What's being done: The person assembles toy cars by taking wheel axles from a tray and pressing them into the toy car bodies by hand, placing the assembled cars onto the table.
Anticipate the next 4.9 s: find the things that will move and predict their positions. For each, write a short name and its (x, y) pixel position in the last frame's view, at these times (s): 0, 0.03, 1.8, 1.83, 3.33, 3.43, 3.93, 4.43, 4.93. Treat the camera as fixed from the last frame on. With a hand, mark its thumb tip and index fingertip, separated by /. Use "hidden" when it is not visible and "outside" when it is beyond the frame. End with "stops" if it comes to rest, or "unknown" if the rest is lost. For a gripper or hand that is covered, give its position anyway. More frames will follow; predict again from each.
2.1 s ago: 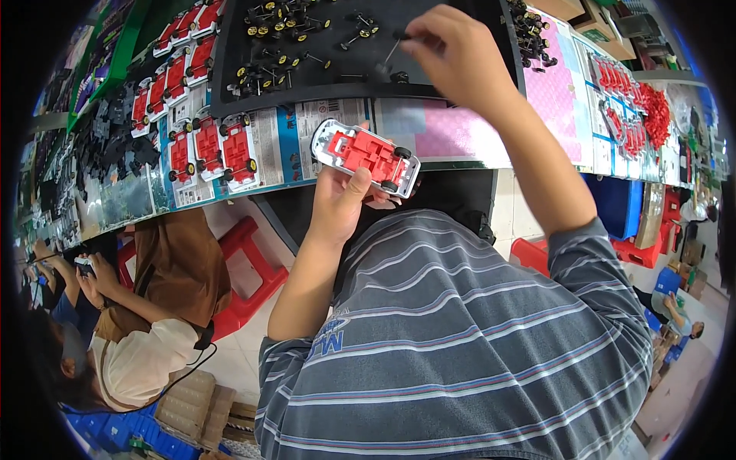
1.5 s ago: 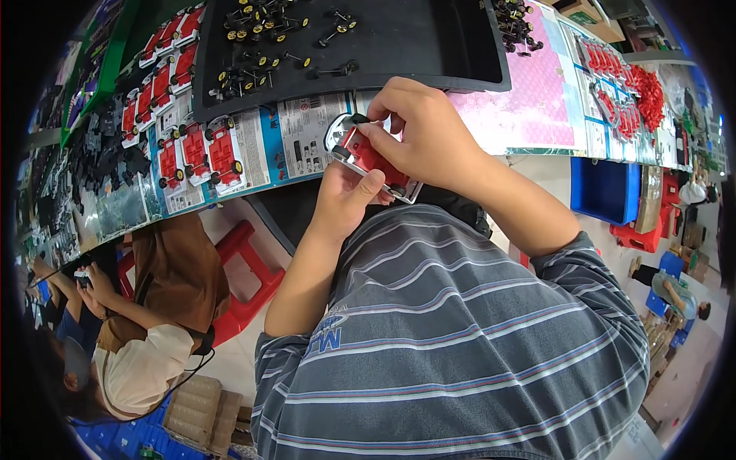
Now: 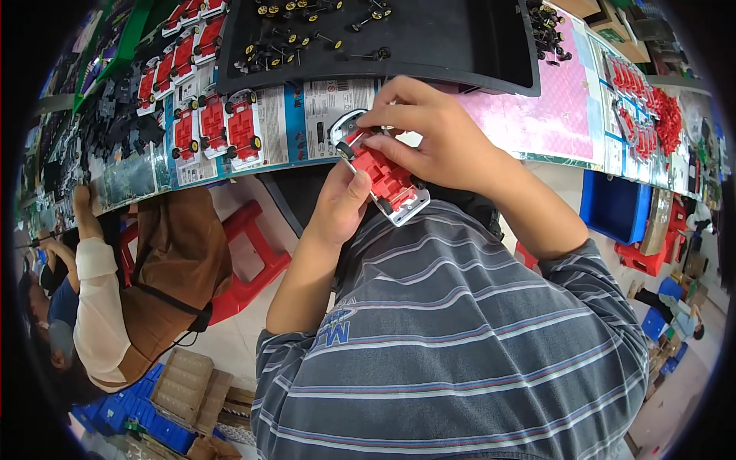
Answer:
white toy car with red interior: (381, 169) (380, 171) (162, 144) stops
metal axle with black wheels: (353, 136) (353, 137) (150, 131) (151, 130) (160, 120) (160, 120) (160, 120) (160, 120) hidden
left hand: (357, 169)/(389, 141) (360, 170)/(390, 141) (147, 143)/(156, 140) (149, 141)/(158, 139) (235, 153)/(223, 144) (229, 155)/(218, 147) (172, 162)/(144, 169) (176, 153)/(150, 168) (245, 179)/(254, 177)
right hand: (380, 144)/(369, 124) (378, 144)/(367, 127) (419, 128)/(417, 120) (419, 127)/(416, 119) (567, 97)/(568, 95) (563, 94)/(565, 92) (561, 91)/(562, 89) (560, 92)/(562, 91) (557, 85)/(561, 81)

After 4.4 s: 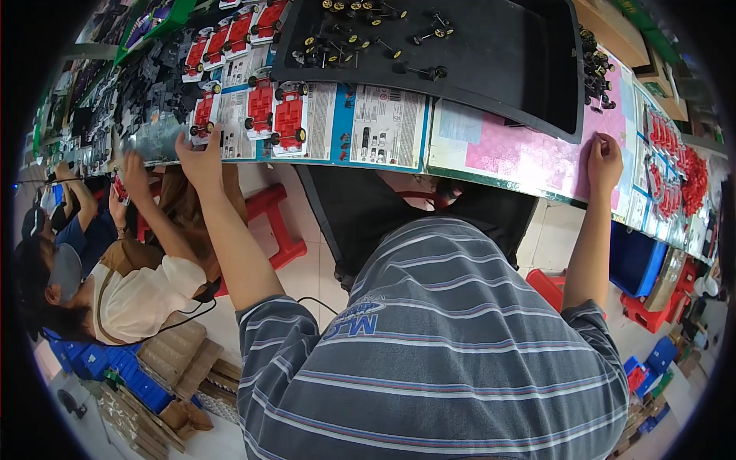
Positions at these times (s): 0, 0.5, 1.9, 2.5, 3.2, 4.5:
white toy car with red interior: hidden hidden (651, 173) (653, 182) (654, 179) (439, 150)
left hand: (216, 126)/(187, 135) (280, 164)/(289, 164) (334, 157)/(318, 146) (335, 156)/(319, 145) (328, 156)/(314, 149) (439, 161)/(429, 119)
right hand: (599, 138)/(600, 136) (597, 130)/(602, 127) (660, 189)/(663, 186) (650, 187)/(658, 193) (647, 181)/(659, 190) (463, 190)/(470, 137)

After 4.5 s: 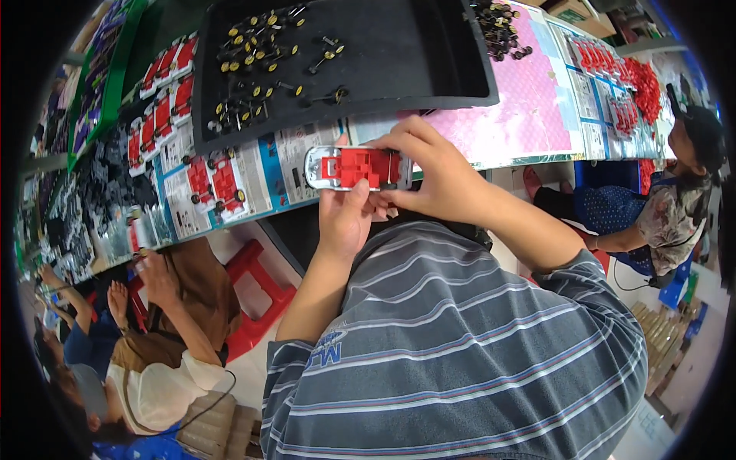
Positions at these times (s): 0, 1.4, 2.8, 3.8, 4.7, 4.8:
white toy car with red interior: (358, 168) (361, 171) (175, 225) (178, 193) stops
metal axle with black wheels: (390, 168) hidden (191, 236) (181, 208) stops
metal axle with black wheels: hidden (356, 166) (155, 216) (176, 175) stops
left hand: (360, 179)/(344, 141) (370, 183)/(371, 171) (162, 228)/(168, 217) (183, 236)/(167, 233) (435, 149)/(433, 118) (422, 155)/(424, 129)
right hand: (393, 196)/(379, 146) (372, 190)/(370, 157) (432, 132)/(436, 128) (550, 109)/(550, 107) (519, 141)/(520, 134) (531, 87)/(535, 82)

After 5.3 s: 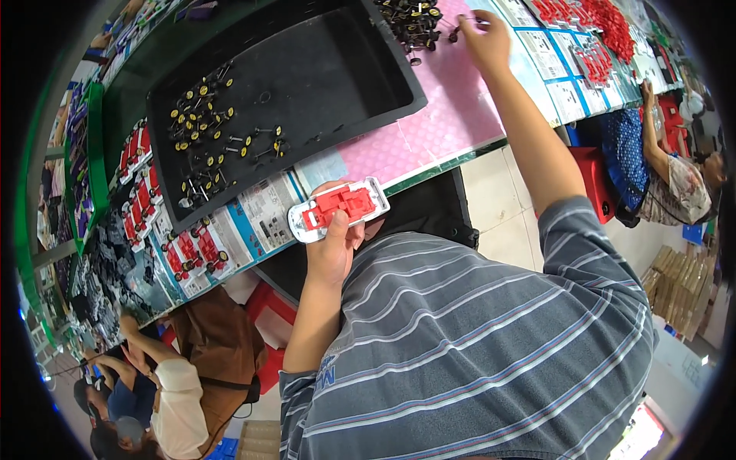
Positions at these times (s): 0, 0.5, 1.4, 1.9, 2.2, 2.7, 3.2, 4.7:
white toy car with red interior: (338, 209) (332, 211) (293, 231) (294, 235) (308, 225) (233, 287) (178, 269) (175, 266)
metal axle with black wheels: (458, 29) (365, 194) (324, 217) (298, 243) (285, 257) (268, 276) (190, 275) hidden
metal axle with black wheels: hidden hidden (267, 130) (252, 256) (230, 268) (208, 281) hidden hidden
left hand: (337, 212)/(343, 185) (334, 207)/(340, 183) (299, 228)/(310, 204) (329, 228)/(326, 215) (345, 230)/(342, 220) (223, 281)/(225, 259) (165, 262)/(172, 258) (275, 302)/(268, 296)
right hand: (459, 18)/(475, 15) (379, 216)/(365, 169) (287, 129)/(275, 124) (298, 244)/(301, 228) (305, 254)/(305, 226) (364, 169)/(363, 165) (373, 165)/(371, 159) (587, 58)/(602, 57)

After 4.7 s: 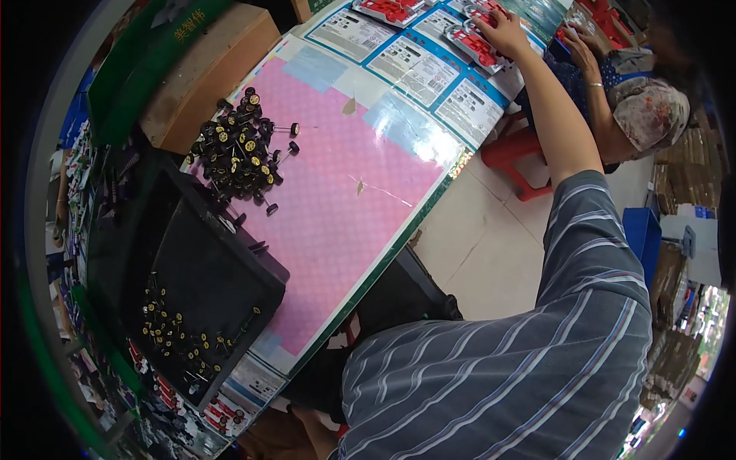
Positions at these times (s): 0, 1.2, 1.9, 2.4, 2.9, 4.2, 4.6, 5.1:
white toy car with red interior: (475, 48) (407, 141) (329, 262) (329, 262) (329, 262) (343, 336) (309, 370) (296, 381)
white toy car with red interior: hidden (428, 112) (348, 229) stops
white toy car with red interior: hidden (431, 84) (346, 186) stops
white toy car with red interior: (485, 18) (467, 66) (388, 142) (394, 139) hidden (390, 150) stops
metal axle with black wheels: hidden (295, 132) (295, 132) (295, 132) (298, 128) (351, 310) (344, 365) (320, 371)
left hand: (309, 402)/(302, 398) (305, 382)/(303, 374) (275, 453)/(272, 442) outside outside (342, 336)/(343, 320) (318, 371)/(296, 351) (301, 369)/(286, 359)
right hand: (476, 22)/(493, 8) (423, 81)/(454, 71) (372, 163)/(383, 146) (418, 136)/(425, 126) (302, 124)/(302, 103) (357, 330)/(349, 311) (353, 385)/(330, 362) (331, 388)/(303, 377)

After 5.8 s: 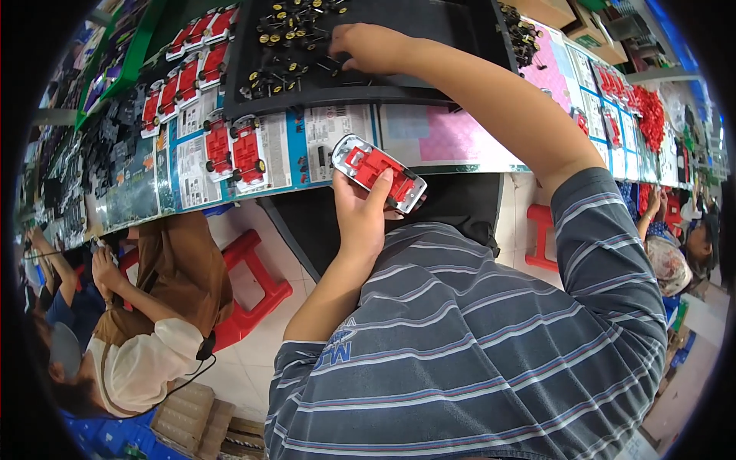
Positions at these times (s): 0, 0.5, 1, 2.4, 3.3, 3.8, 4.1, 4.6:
white toy car with red interior: (378, 174) (373, 155) (389, 157) (187, 165) (210, 153) (210, 153) hidden hidden
white toy car with red interior: (539, 131) (539, 131) (539, 131) (538, 132) (530, 125) (521, 132) (460, 186) (430, 186)
metal axle with black wheels: (400, 189) hidden hidden (191, 180) (211, 169) (211, 169) hidden hidden
metal axle with black wheels: (333, 60) (358, 135) (377, 148) (185, 146) (212, 130) (212, 130) hidden hidden
left hand: (385, 169)/(360, 153) (400, 170)/(370, 153) (410, 176)/(383, 163) (181, 166)/(180, 160) (305, 176)/(299, 169) (439, 178)/(439, 176) (475, 192)/(468, 168) (454, 198)/(440, 165)
right hand: (345, 67)/(333, 57) (369, 160)/(375, 136) (381, 168)/(392, 140) (545, 153)/(556, 136) (532, 145)/(542, 134) (518, 144)/(530, 135) (476, 217)/(478, 183) (460, 224)/(456, 186)

